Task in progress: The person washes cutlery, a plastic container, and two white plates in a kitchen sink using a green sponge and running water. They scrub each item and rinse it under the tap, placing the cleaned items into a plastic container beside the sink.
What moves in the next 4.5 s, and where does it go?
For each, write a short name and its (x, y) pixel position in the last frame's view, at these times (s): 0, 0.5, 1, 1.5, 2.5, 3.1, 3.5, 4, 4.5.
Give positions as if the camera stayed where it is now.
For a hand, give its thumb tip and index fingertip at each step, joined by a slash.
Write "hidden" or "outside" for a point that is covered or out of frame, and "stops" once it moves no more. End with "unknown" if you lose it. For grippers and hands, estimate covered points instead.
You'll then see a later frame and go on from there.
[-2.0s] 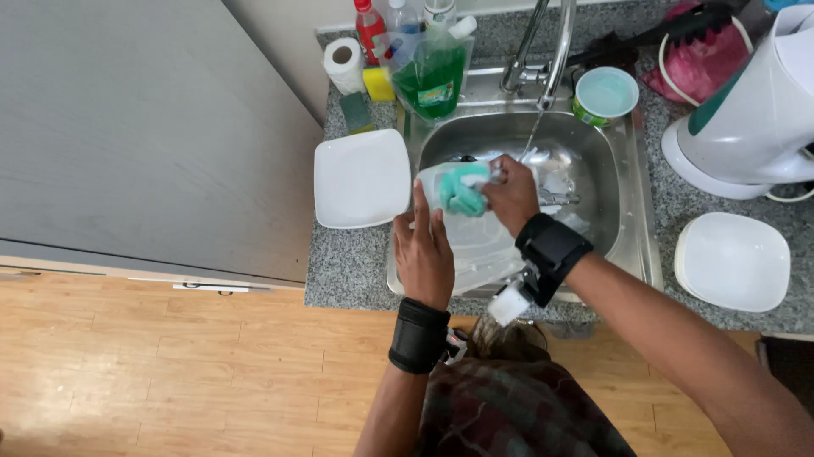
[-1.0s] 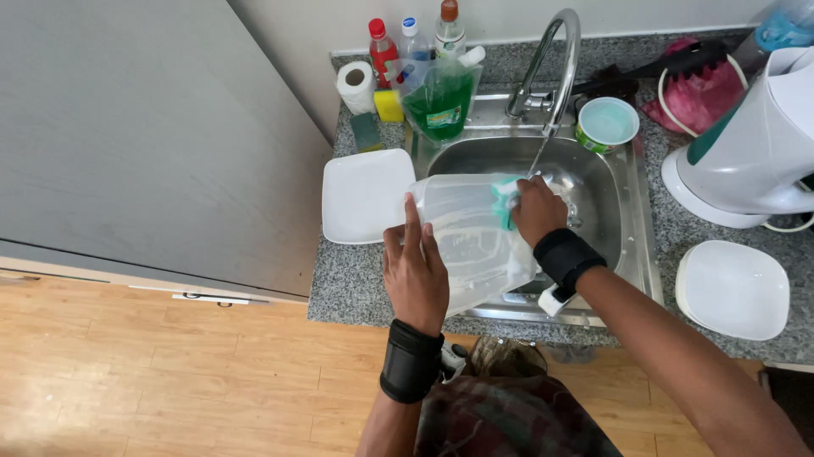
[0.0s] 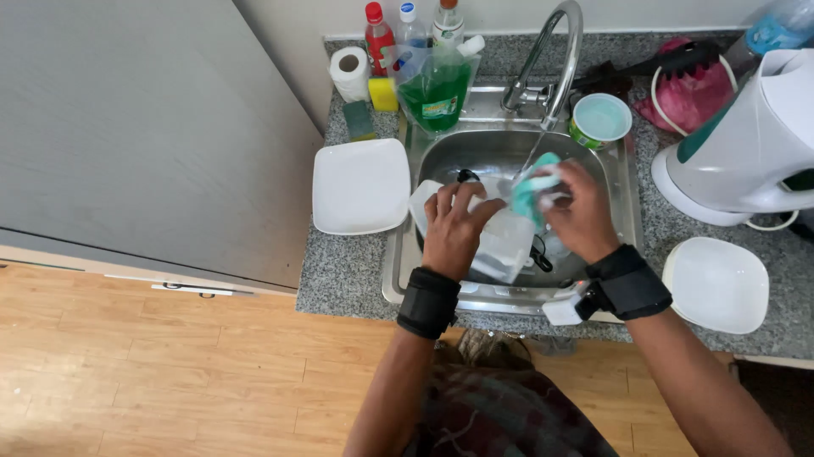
green sponge: (534, 188) (463, 197) (439, 184) (468, 243) (478, 189) (537, 222) (530, 227) (467, 221) (402, 222)
clear plastic container: (481, 231) (438, 211) (446, 235) (435, 178) (438, 222) (472, 205) (474, 189) (464, 189) (464, 189)
left hand: (482, 219)/(500, 202) (420, 219)/(417, 192) (436, 231)/(435, 209) (425, 209)/(418, 187) (402, 249)/(411, 232) (460, 245)/(485, 227) (467, 242)/(475, 224) (406, 227)/(402, 213) (333, 223)/(321, 208)
right hand: (546, 191)/(542, 170) (471, 227)/(460, 187) (458, 203)/(437, 184) (481, 266)/(471, 248) (483, 202)/(476, 176) (547, 233)/(539, 220) (547, 239)/(542, 227) (474, 219)/(465, 200) (417, 217)/(407, 199)

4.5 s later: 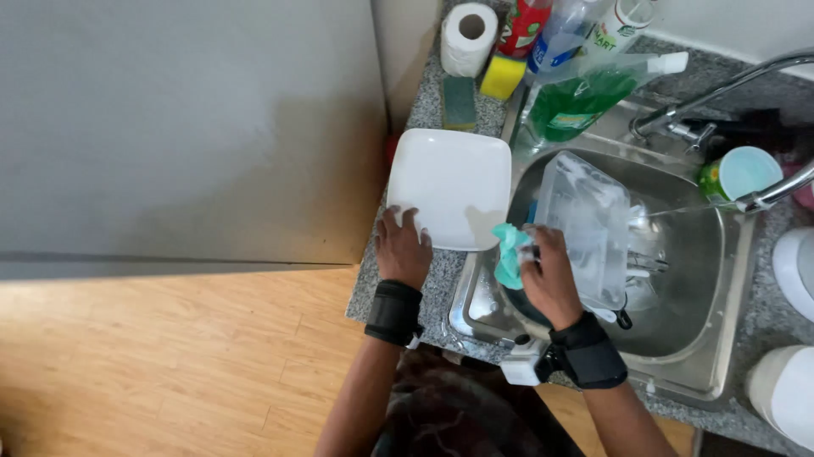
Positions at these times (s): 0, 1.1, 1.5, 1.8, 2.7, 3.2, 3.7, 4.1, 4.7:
green sponge: (510, 255) (476, 243) (473, 239) (480, 240) (655, 277) (680, 294) (643, 291) (591, 299) (603, 301)
white square plate: (449, 188) (449, 193) (447, 189) (446, 187) (627, 291) (638, 314) (622, 296) (615, 258) (616, 256)
left hand: (425, 233)/(414, 211) (391, 223)/(384, 189) (398, 209)/(386, 194) (397, 202)/(390, 194) (579, 335)/(582, 301) (601, 346)/(597, 318) (583, 323)/(584, 306) (565, 292)/(566, 272) (570, 283)/(572, 258)
right hand: (530, 255)/(524, 229) (488, 241)/(488, 223) (485, 237)/(486, 223) (498, 237)/(498, 213) (661, 297)/(669, 273) (688, 316)/(685, 292) (649, 324)/(647, 292) (592, 369)/(567, 333) (611, 376)/(587, 322)

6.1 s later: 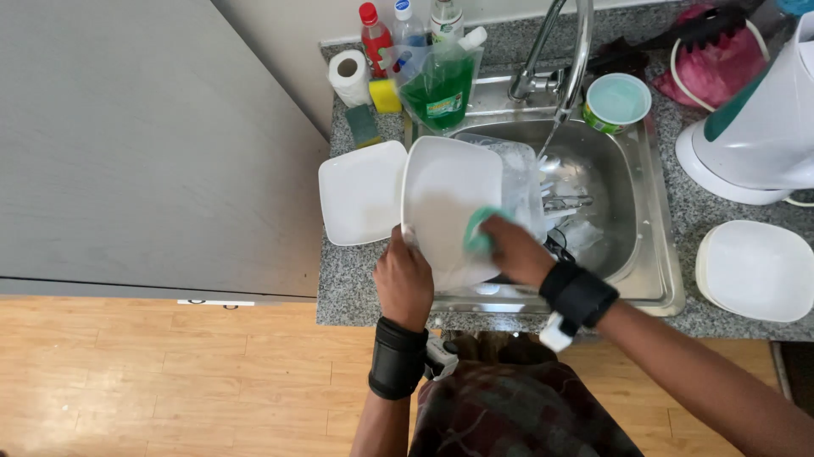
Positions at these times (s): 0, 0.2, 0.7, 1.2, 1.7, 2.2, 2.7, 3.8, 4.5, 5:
green sponge: (481, 232) (479, 174) (480, 211) (438, 254) (536, 166) (492, 232) (471, 233) (487, 202) (474, 205) (440, 266)
white square plate: (453, 211) (468, 222) (449, 215) (451, 202) (456, 217) (459, 237) (444, 214) (437, 224) (440, 237) (397, 237)
left hand: (409, 242)/(399, 224) (428, 240)/(422, 230) (399, 242)/(392, 222) (402, 240)/(399, 227) (397, 236)/(403, 218) (423, 231)/(431, 215) (406, 228)/(412, 204) (430, 255)/(396, 220) (436, 267)/(405, 231) (405, 290)/(401, 260)
right hand: (497, 253)/(480, 231) (490, 202)/(478, 169) (493, 249)/(472, 233) (454, 289)/(438, 270) (555, 194)/(547, 163) (498, 271)/(492, 225) (501, 259)/(482, 244) (495, 232)/(480, 201) (477, 211)/(479, 179) (441, 263)/(429, 242)

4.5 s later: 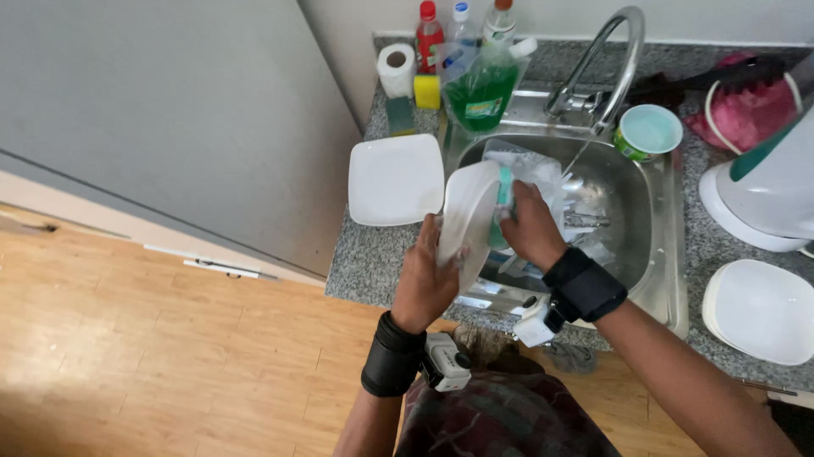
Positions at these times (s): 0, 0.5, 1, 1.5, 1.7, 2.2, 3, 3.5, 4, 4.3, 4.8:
green sponge: (502, 203) (460, 256) (426, 237) (411, 248) (411, 243) (414, 201) (413, 164) (437, 152) (454, 206) (452, 154) (543, 151)
white square plate: (468, 225) (424, 221) (389, 267) (379, 257) (374, 254) (374, 264) stops
white square plate: (396, 179) (396, 179) (396, 179) (396, 179) (396, 179) (396, 179) (407, 180) (363, 163) (424, 178) (457, 181) (538, 171)
left hand: (462, 250)/(438, 211) (425, 270)/(428, 240) (391, 301)/(397, 289) (369, 309)/(375, 294) (380, 283)/(374, 267) (366, 207)/(360, 203) (358, 205)/(354, 204) (327, 190)/(314, 182) (360, 191)/(365, 173) (407, 199)/(405, 170) (487, 199)/(483, 168)
right hand: (504, 209)/(512, 179) (462, 253)/(452, 231) (435, 244)/(427, 222) (418, 255)/(411, 237) (416, 251)/(412, 231) (412, 204)/(420, 196) (417, 167)/(427, 175) (444, 162)/(444, 147) (476, 227)/(451, 206) (464, 197)/(457, 165) (551, 180)/(547, 135)

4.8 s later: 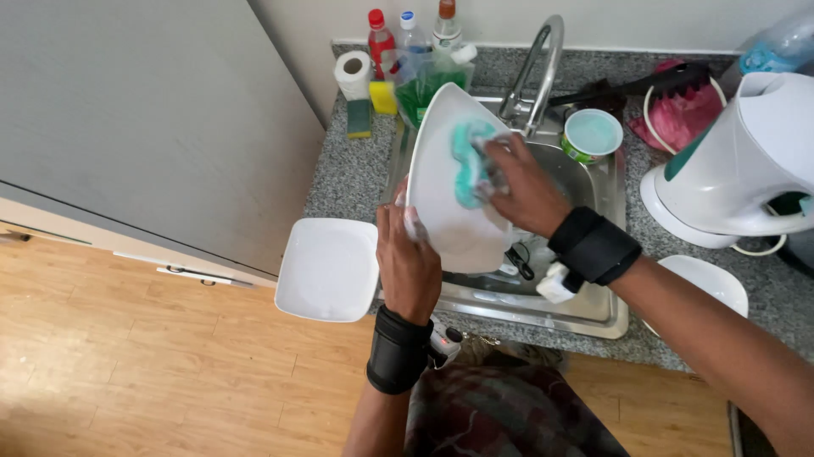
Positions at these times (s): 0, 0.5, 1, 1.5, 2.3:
green sponge: (472, 163) (488, 144) (460, 152) (460, 200) (432, 170)
white square plate: (460, 182) (465, 185) (439, 170) (429, 175) (439, 202)
left hand: (409, 209)/(407, 179) (435, 211)/(433, 169) (410, 204)/(400, 160) (369, 185)/(377, 155) (392, 198)/(396, 172)
right hand: (479, 190)/(475, 147) (494, 173)/(499, 130) (467, 185)/(463, 154) (467, 226)/(459, 196) (453, 192)/(441, 154)

